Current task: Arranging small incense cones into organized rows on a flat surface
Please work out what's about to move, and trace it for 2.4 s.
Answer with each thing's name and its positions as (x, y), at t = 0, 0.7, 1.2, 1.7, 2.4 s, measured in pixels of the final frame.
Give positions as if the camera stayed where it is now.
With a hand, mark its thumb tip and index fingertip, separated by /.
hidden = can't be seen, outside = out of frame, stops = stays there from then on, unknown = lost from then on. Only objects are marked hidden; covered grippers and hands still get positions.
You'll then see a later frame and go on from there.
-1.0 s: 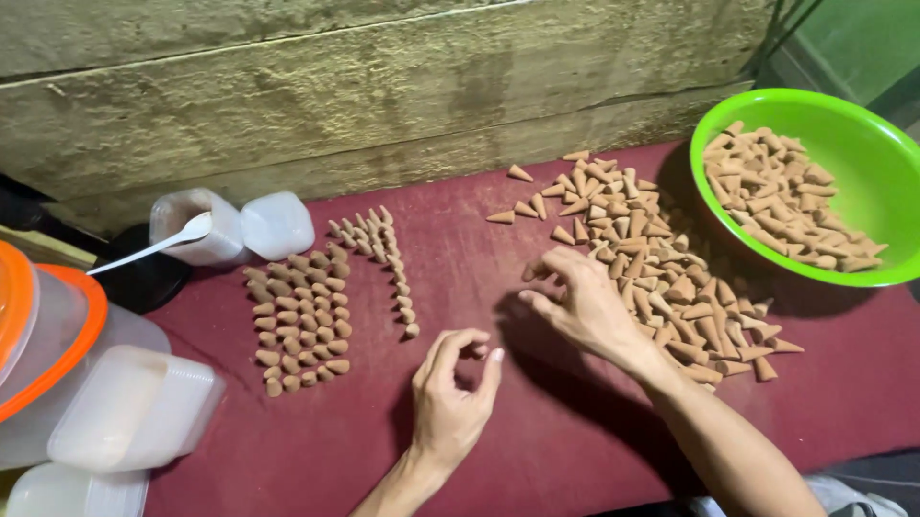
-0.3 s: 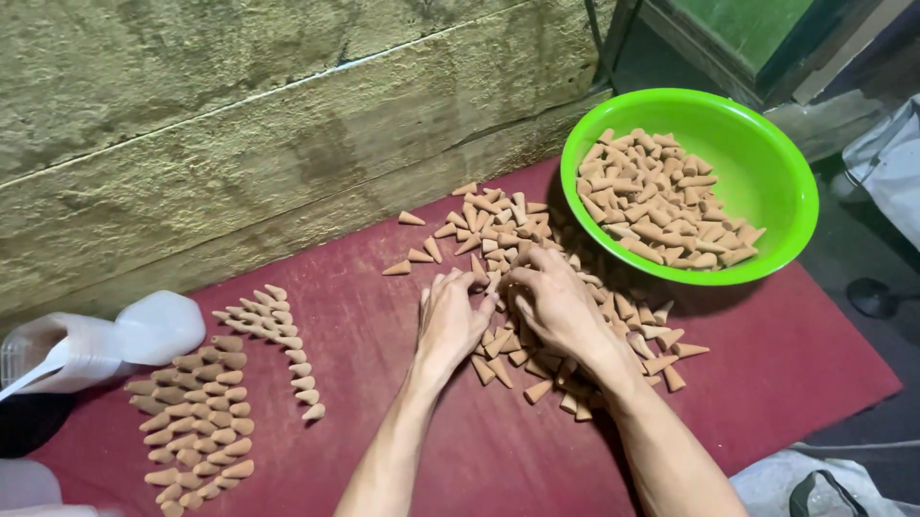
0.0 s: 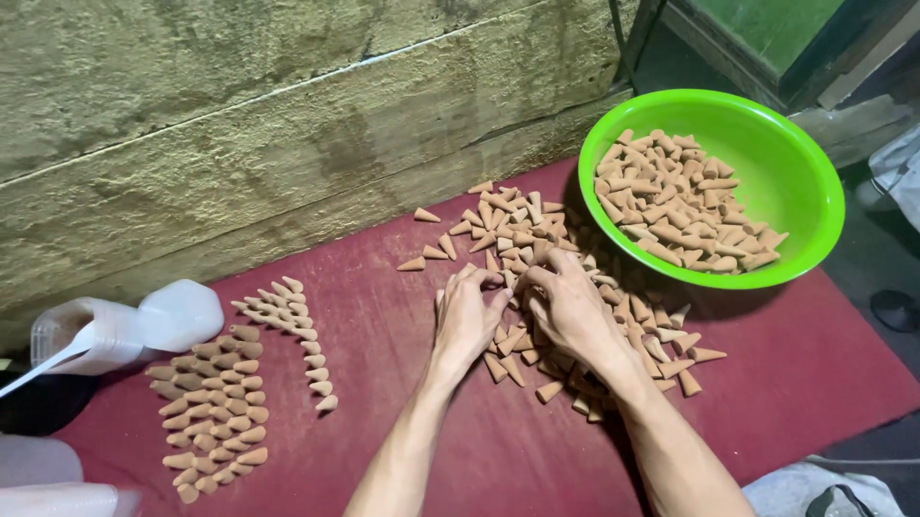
small tan incense cone: hidden hidden (488, 301) (441, 366) (372, 456)
left hand: (506, 291)/(502, 283) (513, 291)/(508, 287) (485, 315)/(488, 300) (439, 381)/(434, 365) (383, 469)/(371, 457)
right hand: (532, 296)/(524, 290) (528, 291)/(532, 287) (488, 309)/(485, 291) (442, 376)/(443, 361) (383, 466)/(375, 453)

